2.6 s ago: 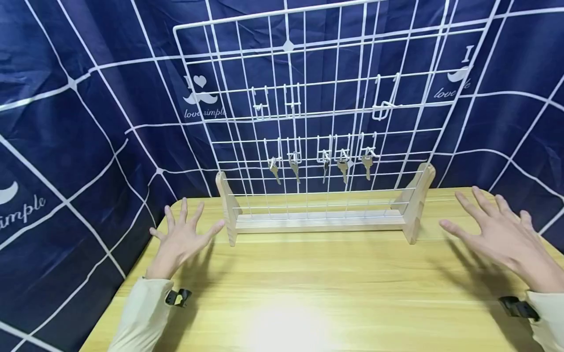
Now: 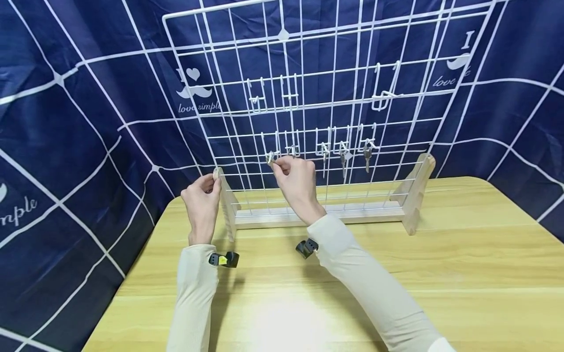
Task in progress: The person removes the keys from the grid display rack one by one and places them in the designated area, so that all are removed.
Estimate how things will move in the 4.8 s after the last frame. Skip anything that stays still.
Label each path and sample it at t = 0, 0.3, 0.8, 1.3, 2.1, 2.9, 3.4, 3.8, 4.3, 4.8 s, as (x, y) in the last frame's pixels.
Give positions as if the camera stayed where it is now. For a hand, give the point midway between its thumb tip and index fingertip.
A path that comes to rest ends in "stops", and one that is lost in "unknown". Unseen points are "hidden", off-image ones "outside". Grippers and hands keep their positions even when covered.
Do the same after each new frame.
silver key with small ring: (271, 162) (268, 164) (267, 173) (266, 180) (270, 184) (288, 220) (290, 244) (291, 248) stops
right hand: (280, 163) (279, 162) (277, 167) (277, 172) (283, 178) (299, 218) (302, 241) (302, 246) (303, 251) (307, 250)

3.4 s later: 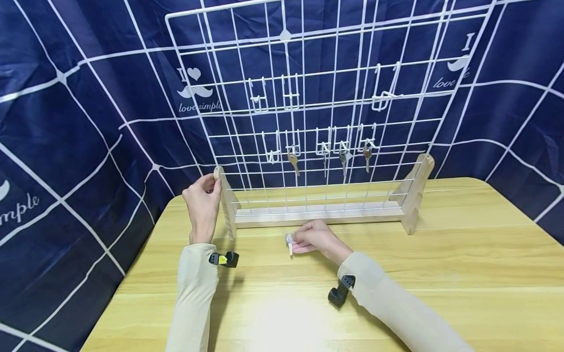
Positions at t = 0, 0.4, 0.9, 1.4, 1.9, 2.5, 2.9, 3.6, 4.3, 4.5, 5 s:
right hand: (301, 240) (302, 245) (303, 250) (307, 249) (312, 201) (309, 165) (304, 161) (303, 158) (306, 161) (306, 163) (303, 167)

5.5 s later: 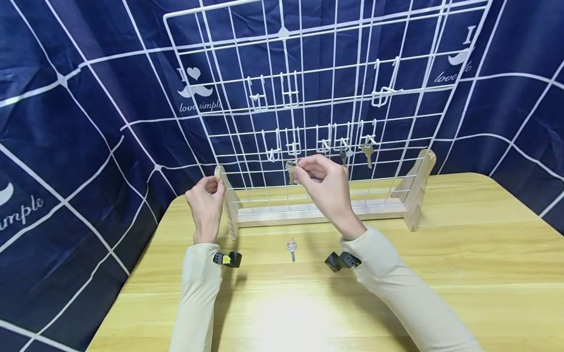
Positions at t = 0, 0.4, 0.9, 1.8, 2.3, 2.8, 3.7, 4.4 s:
silver key with small ring: (291, 171) (299, 179) (307, 191) (312, 219) (311, 231) (308, 244) (305, 248) (305, 248)
right hand: (305, 169) (313, 177) (320, 188) (324, 218) (322, 230) (319, 244) (317, 249) (321, 255)

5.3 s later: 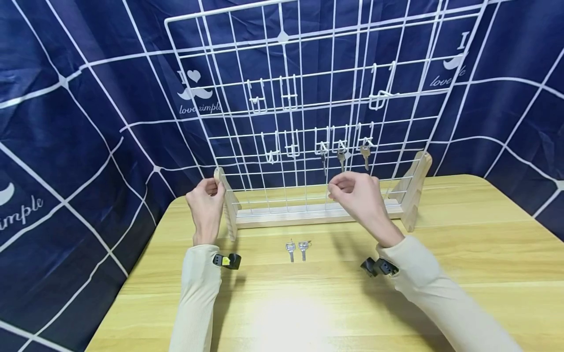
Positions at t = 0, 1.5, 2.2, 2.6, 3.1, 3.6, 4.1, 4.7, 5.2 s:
silver key with small ring: (324, 161) (322, 159) (321, 162) (323, 162) (327, 169) (329, 177) (326, 200) (323, 224) (323, 235)
right hand: (339, 186) (331, 156) (334, 159) (337, 159) (341, 166) (343, 175) (338, 197) (335, 222) (334, 234)

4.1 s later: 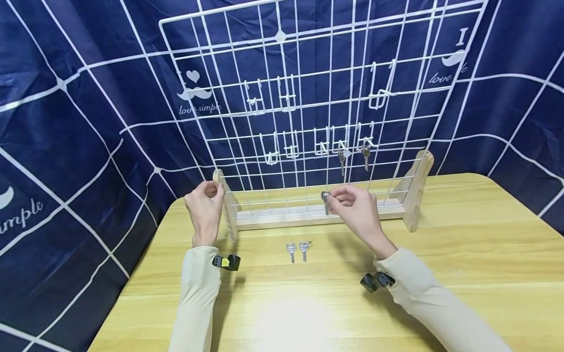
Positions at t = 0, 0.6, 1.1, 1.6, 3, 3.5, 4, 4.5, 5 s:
silver key with small ring: (326, 200) (324, 225) (324, 237) (323, 244) (318, 249) stops
right hand: (338, 197) (335, 223) (335, 235) (333, 243) (344, 251) (330, 257) (330, 261) (342, 234) (358, 172)

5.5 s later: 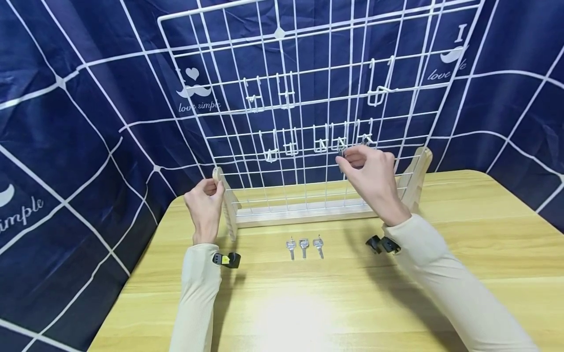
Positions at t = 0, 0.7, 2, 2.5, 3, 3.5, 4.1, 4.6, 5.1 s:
silver key with small ring: (341, 157) (340, 156) (342, 164) (342, 167) (337, 194) (335, 214) (337, 234) (335, 241) (333, 244)
right hand: (350, 155) (348, 148) (354, 158) (355, 161) (348, 188) (345, 210) (344, 232) (341, 238) (340, 242)

